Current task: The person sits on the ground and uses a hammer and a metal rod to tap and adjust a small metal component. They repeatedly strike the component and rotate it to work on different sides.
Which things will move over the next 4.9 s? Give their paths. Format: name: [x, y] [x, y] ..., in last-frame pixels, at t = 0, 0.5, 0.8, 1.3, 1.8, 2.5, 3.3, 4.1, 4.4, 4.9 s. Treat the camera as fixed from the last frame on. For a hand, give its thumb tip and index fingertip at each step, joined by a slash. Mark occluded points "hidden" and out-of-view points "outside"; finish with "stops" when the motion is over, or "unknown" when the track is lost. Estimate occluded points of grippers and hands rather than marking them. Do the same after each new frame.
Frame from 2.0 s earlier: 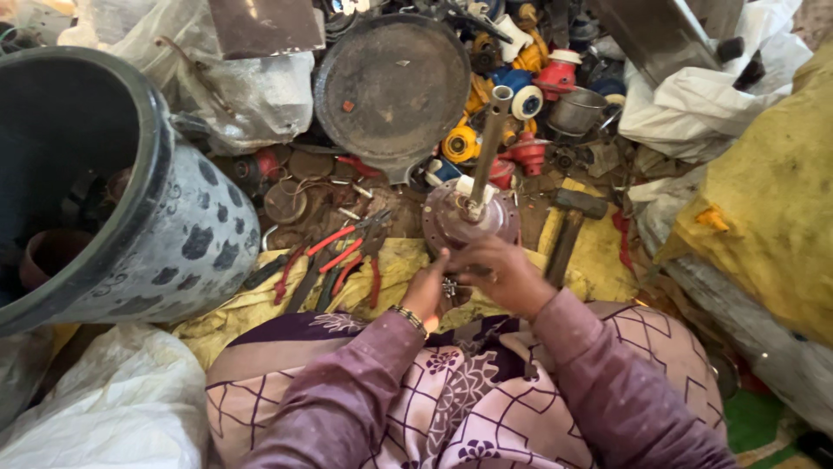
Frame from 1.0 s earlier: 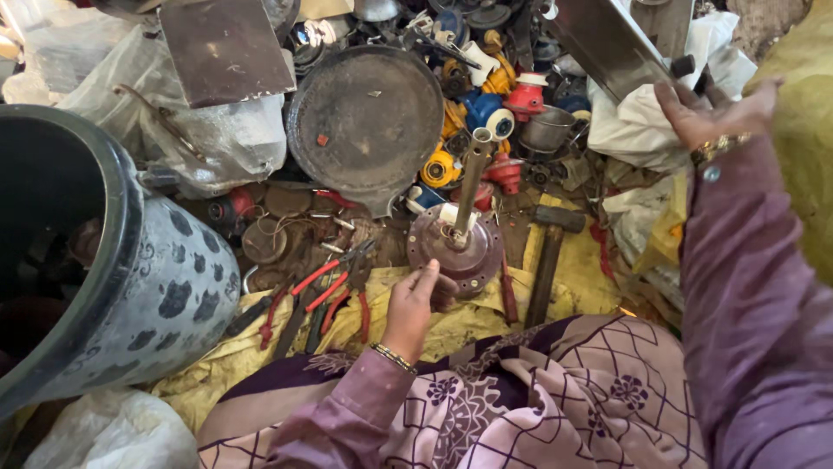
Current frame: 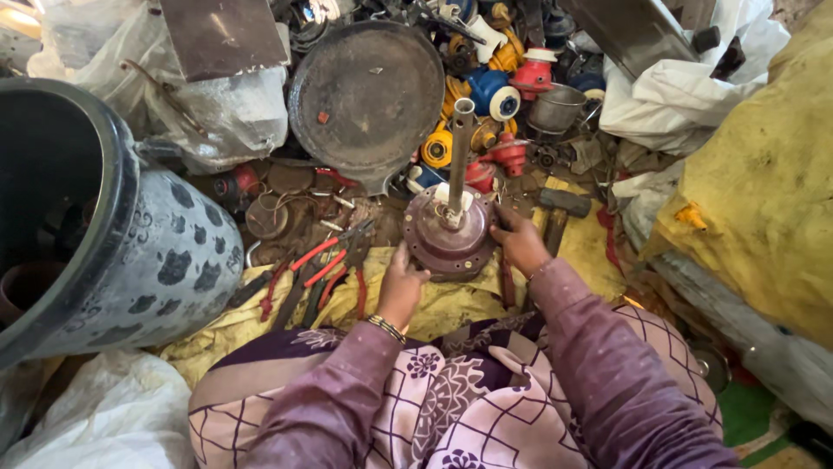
red-handled screwdriver: [505, 276] [505, 276] [508, 240] [445, 225] [253, 189] [334, 156] [381, 182] [312, 208] [314, 200] [341, 199]
left hand: [428, 273]/[407, 240] [425, 262]/[411, 231] [428, 258]/[411, 230] [467, 258]/[470, 233] [468, 267]/[469, 252] [470, 267]/[468, 253] [429, 259]/[438, 232] [434, 261]/[445, 236] [435, 267]/[443, 221] [435, 262]/[441, 239]
right hand: [492, 228]/[493, 205] [509, 261]/[523, 259] [518, 256]/[538, 255] [576, 187]/[572, 155] [495, 219]/[506, 163] [498, 214]/[501, 165] [471, 205]/[485, 179] [456, 194]/[439, 209] [450, 190]/[421, 189] [464, 175]/[463, 208]

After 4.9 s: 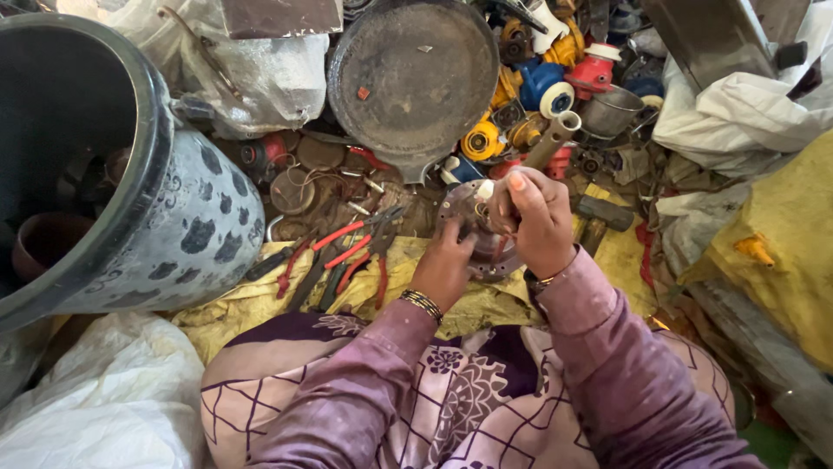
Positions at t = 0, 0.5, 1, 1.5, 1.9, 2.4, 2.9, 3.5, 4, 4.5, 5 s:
red-handled screwdriver: [502, 242] [511, 243] [519, 243] [503, 253] [514, 247] [533, 242] [521, 240] [568, 251] [552, 316] [540, 286] [528, 290]
left hand: [464, 259]/[472, 236] [466, 265]/[473, 233] [468, 268]/[471, 227] [468, 266]/[467, 223] [469, 268]/[467, 217] [472, 273]/[469, 218] [470, 272]/[468, 218] [490, 245]/[467, 205] [491, 227]/[484, 198] [482, 225]/[480, 197] [481, 223]/[480, 196]
right hand: [520, 175]/[511, 211] [502, 200]/[498, 238] [558, 186]/[540, 208] [524, 201]/[520, 229] [558, 185]/[539, 209] [602, 180]/[579, 207] [569, 181]/[557, 209] [640, 214]/[605, 231] [572, 346]/[575, 326] [556, 341]/[556, 306] [545, 343]/[543, 308]

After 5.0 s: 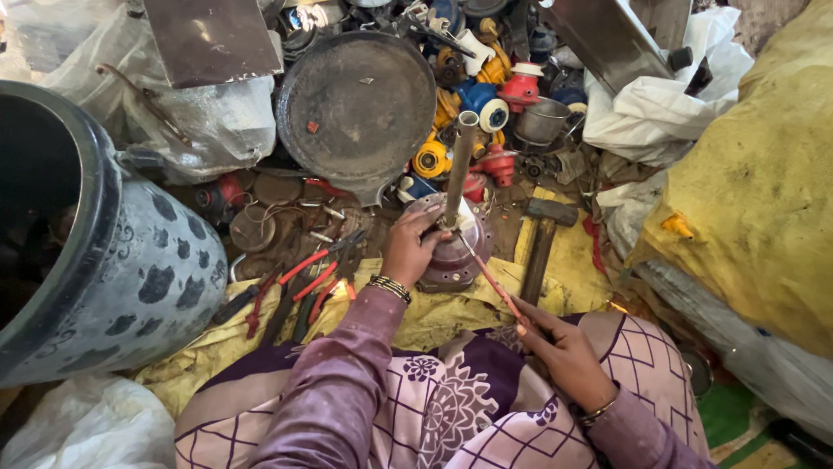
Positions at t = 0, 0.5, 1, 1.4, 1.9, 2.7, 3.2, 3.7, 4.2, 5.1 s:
right hand: [521, 335]/[515, 304] [519, 334]/[514, 301] [524, 325]/[511, 304] [515, 328]/[506, 305] [511, 322]/[515, 296] [518, 319]/[522, 290] [517, 321]/[504, 311] [521, 319]/[505, 298] [510, 322]/[506, 296] [511, 325]/[510, 295]

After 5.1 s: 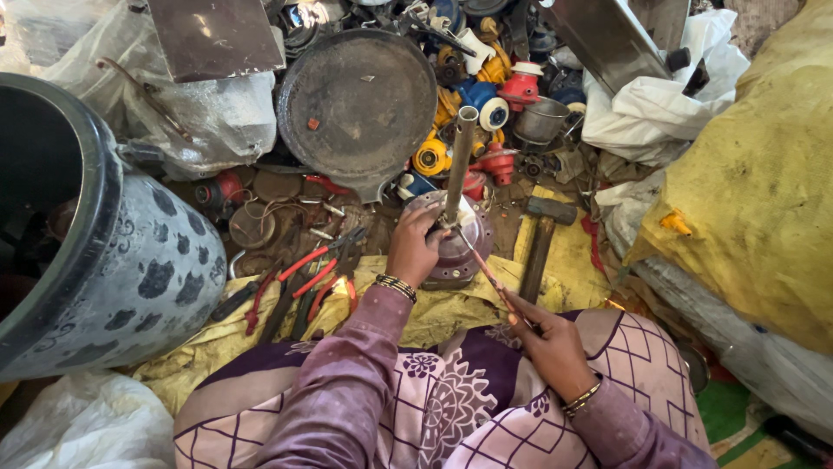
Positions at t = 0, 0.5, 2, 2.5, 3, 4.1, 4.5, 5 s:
red-handled screwdriver: [496, 285] [500, 286] [502, 286] [491, 273] [496, 291] [507, 274] [503, 270] [510, 272]
left hand: [446, 231]/[441, 208] [446, 229]/[444, 205] [445, 229]/[445, 203] [440, 229]/[437, 204] [441, 231]/[440, 206] [465, 236]/[438, 223] [462, 234]/[451, 203] [471, 230]/[451, 206]
right hand: [511, 322]/[509, 292] [520, 330]/[509, 301] [523, 319]/[506, 289] [515, 318]/[504, 279] [514, 318]/[501, 320] [513, 309]/[526, 292] [513, 307]/[525, 292] [523, 302]/[523, 281]

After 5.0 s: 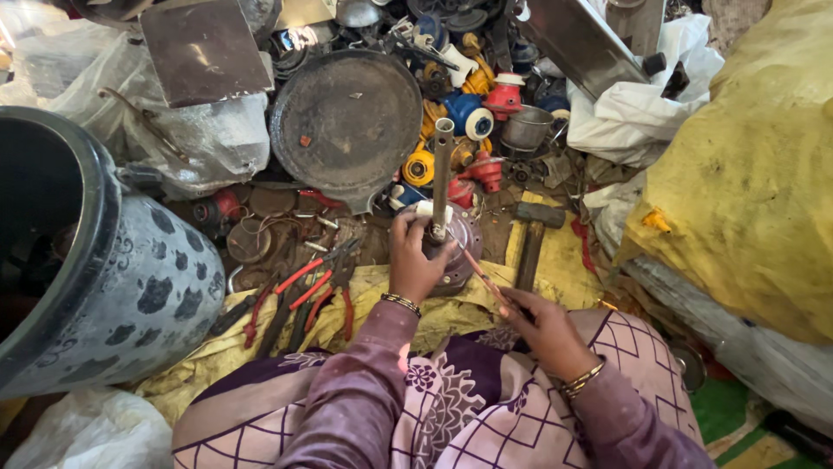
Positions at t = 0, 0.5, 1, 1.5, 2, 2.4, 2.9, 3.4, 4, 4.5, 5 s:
red-handled screwdriver: [488, 283] [491, 279] [489, 275] [480, 272] [482, 270] [475, 265] [473, 262] [471, 260] [469, 284] [467, 303] [469, 297]
right hand: [501, 313]/[502, 292] [512, 299]/[503, 315] [501, 296]/[511, 293] [490, 290]/[508, 295] [488, 284]/[506, 282] [483, 281]/[498, 279] [480, 278]/[490, 271] [473, 269]/[490, 263] [458, 235]/[466, 240] [449, 240]/[450, 243] [449, 241]/[451, 241]

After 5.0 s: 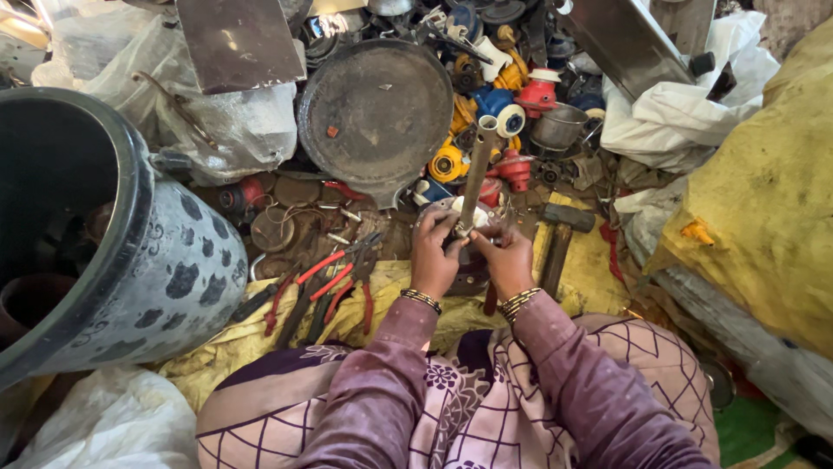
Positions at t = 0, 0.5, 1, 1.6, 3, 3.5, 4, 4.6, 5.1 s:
red-handled screwdriver: [492, 294] [490, 293] [493, 298] [515, 291] [513, 307] [506, 313] stops
left hand: [463, 241]/[458, 217] [461, 241]/[457, 216] [463, 240]/[457, 215] [453, 238]/[446, 208] [458, 246]/[440, 226] [458, 247]/[435, 232] [454, 247]/[442, 240] [445, 237]/[449, 238] [459, 234]/[459, 243]
right hand: [474, 236]/[476, 236] [477, 237]/[484, 234] [475, 239]/[481, 233] [500, 242]/[493, 229] [482, 245]/[488, 251] [477, 246]/[477, 250] [468, 256]/[490, 238] [468, 259]/[487, 241] [477, 258]/[482, 229]

